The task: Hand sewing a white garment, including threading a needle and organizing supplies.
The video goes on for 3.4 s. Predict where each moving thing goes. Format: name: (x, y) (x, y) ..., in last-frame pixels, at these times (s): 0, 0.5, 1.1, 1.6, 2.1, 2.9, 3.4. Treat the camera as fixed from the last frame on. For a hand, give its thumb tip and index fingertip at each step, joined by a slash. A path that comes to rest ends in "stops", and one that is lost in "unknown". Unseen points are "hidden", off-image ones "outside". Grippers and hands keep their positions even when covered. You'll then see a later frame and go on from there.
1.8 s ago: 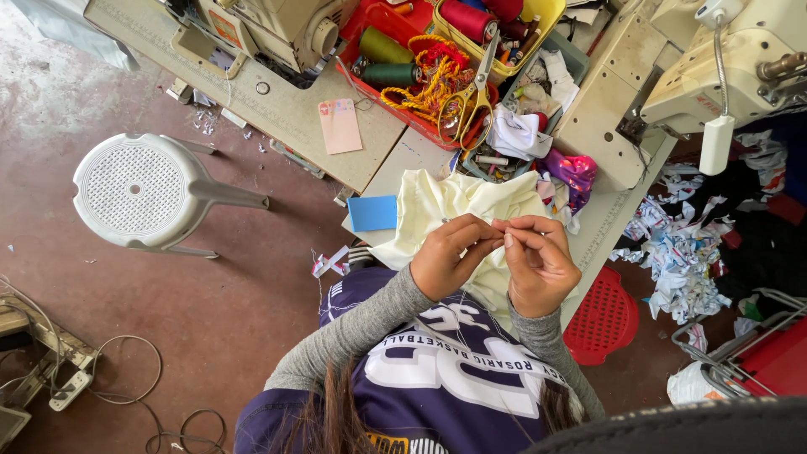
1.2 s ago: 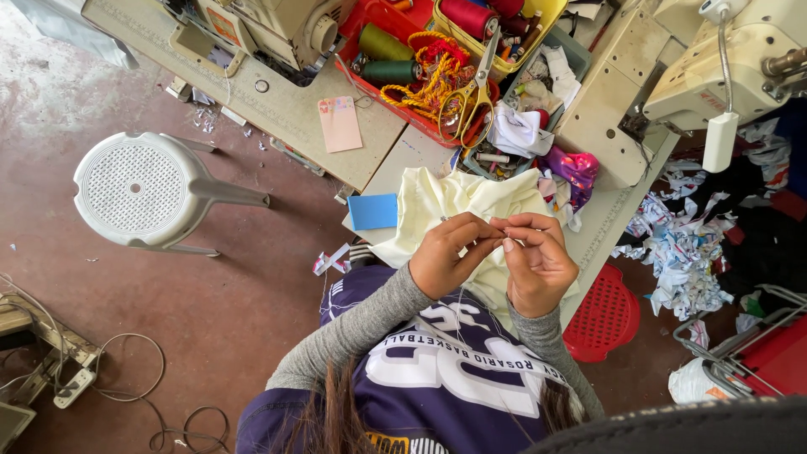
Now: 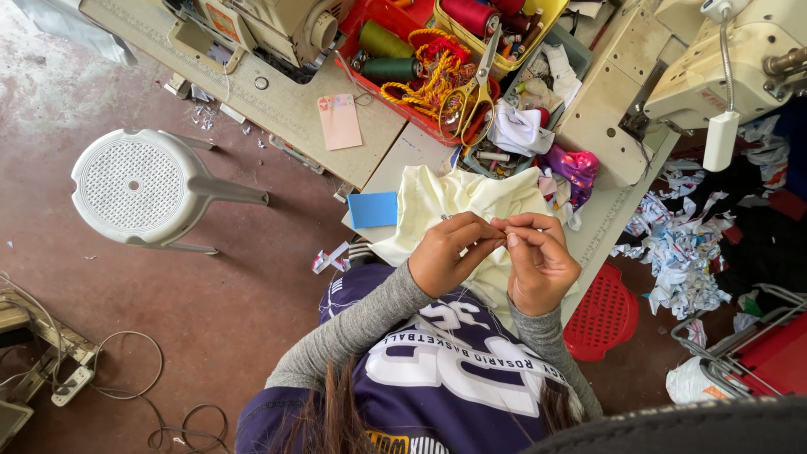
white sewing thread: (504, 231) (503, 230) (501, 233) (501, 234) (501, 233) (572, 209) hidden
small sewing needle: (507, 231) (506, 228) (504, 232) (504, 234) (503, 233) (685, 232) hidden
left hand: (499, 239)/(500, 237) (492, 237)/(494, 234) (493, 237)/(494, 235) (493, 239)/(494, 235) (492, 238)/(494, 236) (438, 164)/(440, 162) (490, 80)/(495, 78)
right hand: (511, 233)/(510, 227) (522, 227)/(519, 224) (507, 229)/(507, 227) (506, 229)/(506, 227) (507, 230)/(507, 227) (696, 229)/(697, 234) (656, 179)/(685, 172)

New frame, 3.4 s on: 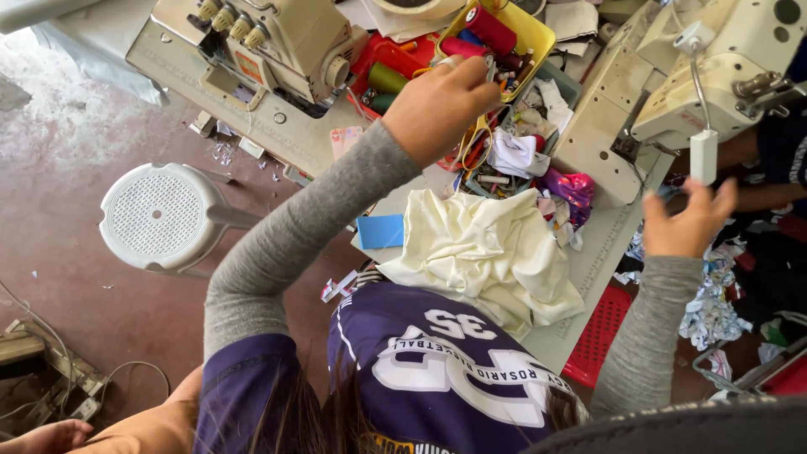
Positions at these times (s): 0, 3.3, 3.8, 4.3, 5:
white sewing thread: hidden (701, 95) (633, 120) (623, 159) (619, 179)
left hand: (484, 103)/(488, 101) (624, 152)/(619, 156) (471, 159)/(479, 166) (490, 139)/(497, 127) (562, 182)/(580, 169)
right hand: (647, 192)/(674, 184) outside unknown

